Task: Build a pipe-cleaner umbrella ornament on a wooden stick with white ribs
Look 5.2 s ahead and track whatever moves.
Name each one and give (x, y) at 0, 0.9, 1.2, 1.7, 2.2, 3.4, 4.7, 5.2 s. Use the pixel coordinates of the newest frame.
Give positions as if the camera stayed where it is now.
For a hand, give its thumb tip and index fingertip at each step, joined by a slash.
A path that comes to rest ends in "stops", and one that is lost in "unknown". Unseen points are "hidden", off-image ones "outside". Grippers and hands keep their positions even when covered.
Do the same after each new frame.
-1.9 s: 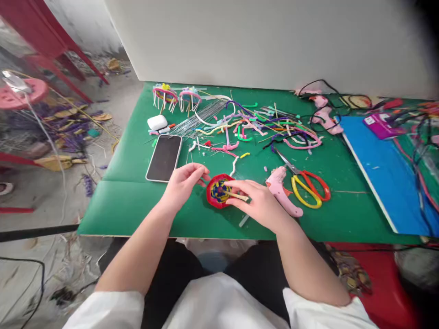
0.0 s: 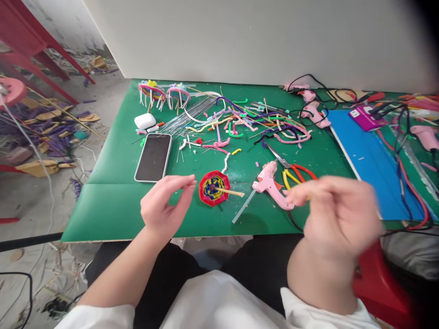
short wooden stick: (232, 193) (232, 193) (232, 193) (233, 198) (239, 188) (225, 164) (184, 160) (205, 172)
short magenta pipe cleaner: hidden hidden hidden hidden hidden hidden (205, 148) (215, 171)
left hand: (192, 188)/(197, 179) (204, 180)/(205, 171) (211, 192)/(210, 169) (208, 189)/(215, 172) (209, 190)/(217, 174) (193, 174)/(197, 171) (190, 166)/(195, 163) (208, 178)/(211, 170)
right hand: (307, 191)/(294, 195) (219, 151)/(221, 152) (233, 175)/(222, 167) (226, 199)/(218, 193) (232, 187)/(227, 187) (228, 196)/(213, 180) (213, 151)/(209, 150) (222, 172)/(218, 171)

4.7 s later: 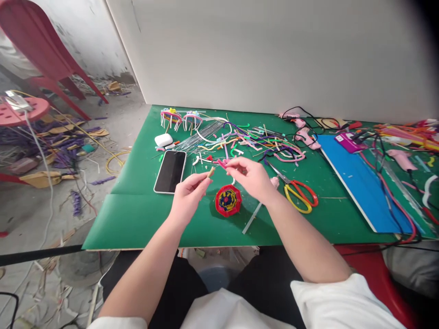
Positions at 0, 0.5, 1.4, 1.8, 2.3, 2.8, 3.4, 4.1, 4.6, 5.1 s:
short wooden stick: (210, 174) (226, 183) (228, 186) (229, 187) (230, 189) (232, 192) hidden hidden hidden (245, 207)
short magenta pipe cleaner: (222, 164) (230, 183) (232, 186) (231, 195) (241, 200) (234, 190) (233, 186) (237, 200) (241, 211) (241, 207)
left hand: (212, 179)/(214, 176) (226, 189)/(228, 182) (229, 190)/(227, 184) (226, 197)/(232, 195) (229, 209)/(240, 207) (229, 196)/(232, 190) (227, 194)/(233, 188) (227, 199)/(229, 198) (234, 213)/(240, 212) (232, 208)/(238, 209)
right hand: (229, 167)/(225, 166) (237, 185)/(233, 184) (239, 187)/(234, 188) (235, 192)/(234, 198) (233, 201)/(235, 201) (234, 191)/(232, 193) (236, 191)/(231, 195) (234, 196)/(228, 201) (236, 207)/(237, 205) (243, 202)/(240, 202)

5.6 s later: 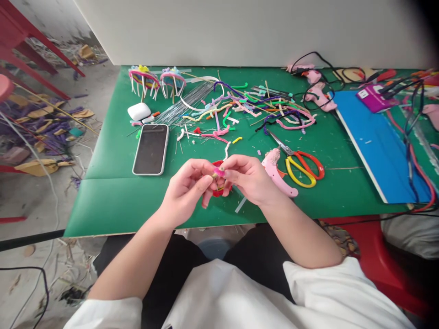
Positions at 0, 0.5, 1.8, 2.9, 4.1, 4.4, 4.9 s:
short wooden stick: (222, 181) (215, 173) (216, 166) (223, 175) (221, 174) stops
short magenta pipe cleaner: (219, 173) (220, 171) (215, 166) (220, 174) (218, 175) (217, 178) (218, 182)
left hand: (210, 177)/(214, 173) (211, 177)/(214, 174) (214, 169)/(216, 165) (220, 178)/(219, 182) (214, 176)/(219, 176) (215, 179)/(219, 185) (219, 183)/(219, 188)
right hand: (222, 173)/(220, 173) (217, 172)/(219, 171) (219, 170)/(216, 173) (220, 179)/(215, 176) (216, 180)/(214, 170) (216, 182)/(211, 177) (218, 184)/(215, 184)

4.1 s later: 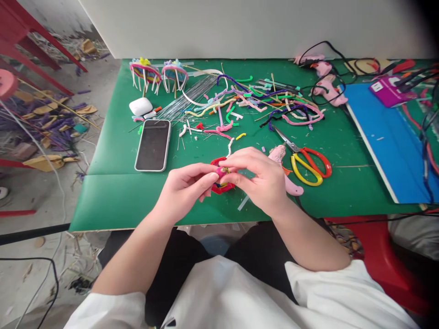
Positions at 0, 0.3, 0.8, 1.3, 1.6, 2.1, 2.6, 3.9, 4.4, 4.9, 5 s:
short wooden stick: (224, 171) (223, 174) (221, 173) (220, 172) (220, 171) (227, 180) hidden hidden hidden hidden hidden
short magenta pipe cleaner: (221, 173) (220, 175) (221, 180) (221, 180) (222, 177) (225, 180) (219, 168) (212, 165) (213, 167) (215, 170) (215, 171)
pink hot glue gun: (279, 162) (279, 162) (279, 162) (279, 162) (279, 162) (279, 162) (279, 162) hidden (285, 192) stops
left hand: (217, 174)/(223, 173) (218, 177)/(222, 183) (222, 181)/(222, 186) (221, 181)/(219, 188) (220, 172)/(219, 186) (226, 179)/(221, 190) (216, 169)/(221, 170) (205, 170)/(211, 166) (205, 172)/(210, 172) (208, 175)/(212, 172) (208, 175)/(213, 173)
right hand: (219, 177)/(217, 167) (219, 179)/(214, 174) (221, 181)/(218, 182) (222, 182)/(220, 183) (217, 182)/(213, 171) (223, 182)/(219, 184) (250, 169)/(246, 150) unknown

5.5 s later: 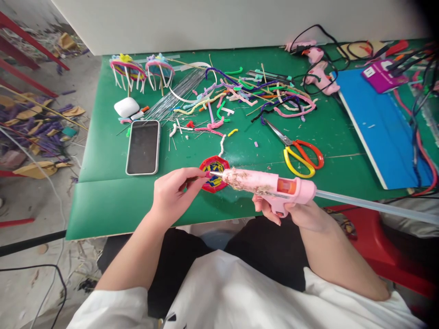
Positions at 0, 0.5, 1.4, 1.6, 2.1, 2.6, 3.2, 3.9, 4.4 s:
short magenta pipe cleaner: (208, 175) (208, 177) (206, 177) (206, 178) (205, 178) (204, 177) (205, 179) (208, 185) (210, 182)
pink hot glue gun: (271, 186) (273, 186) (274, 188) (274, 186) (277, 189) (281, 192) (287, 190) (289, 191) (290, 196)
left hand: (203, 178)/(205, 177) (203, 181)/(204, 179) (201, 182)/(203, 179) stops
right hand: (288, 205)/(254, 202) (293, 203)/(256, 202) (292, 207)/(260, 209) (294, 204)/(261, 206) (297, 207)/(264, 210) (308, 213)/(265, 214) (306, 209)/(267, 211) (311, 210)/(274, 217) (305, 213)/(260, 207)

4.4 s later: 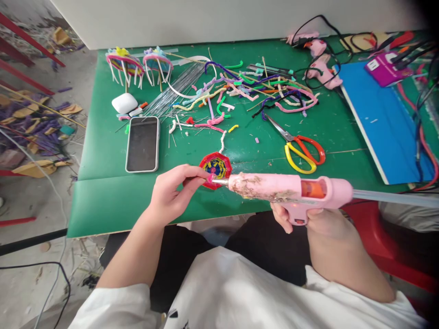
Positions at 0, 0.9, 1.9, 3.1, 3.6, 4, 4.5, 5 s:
short magenta pipe cleaner: (211, 178) (195, 158) (207, 189) (193, 165) (209, 175) (210, 177) (211, 176) (188, 165)
pink hot glue gun: (292, 192) (261, 175) (266, 165) (262, 156) (273, 173) (294, 202) (297, 202) (281, 155)
left hand: (199, 180)/(209, 178) (190, 166)/(190, 161) (217, 201)/(196, 176) (187, 170)/(192, 164) (202, 178)/(208, 175) (204, 180)/(209, 177) (205, 180)/(211, 177) (191, 173)/(189, 166)
right hand: (308, 208)/(262, 203) (267, 184)/(259, 189) (226, 193)/(220, 193) (263, 167)/(264, 156) unknown

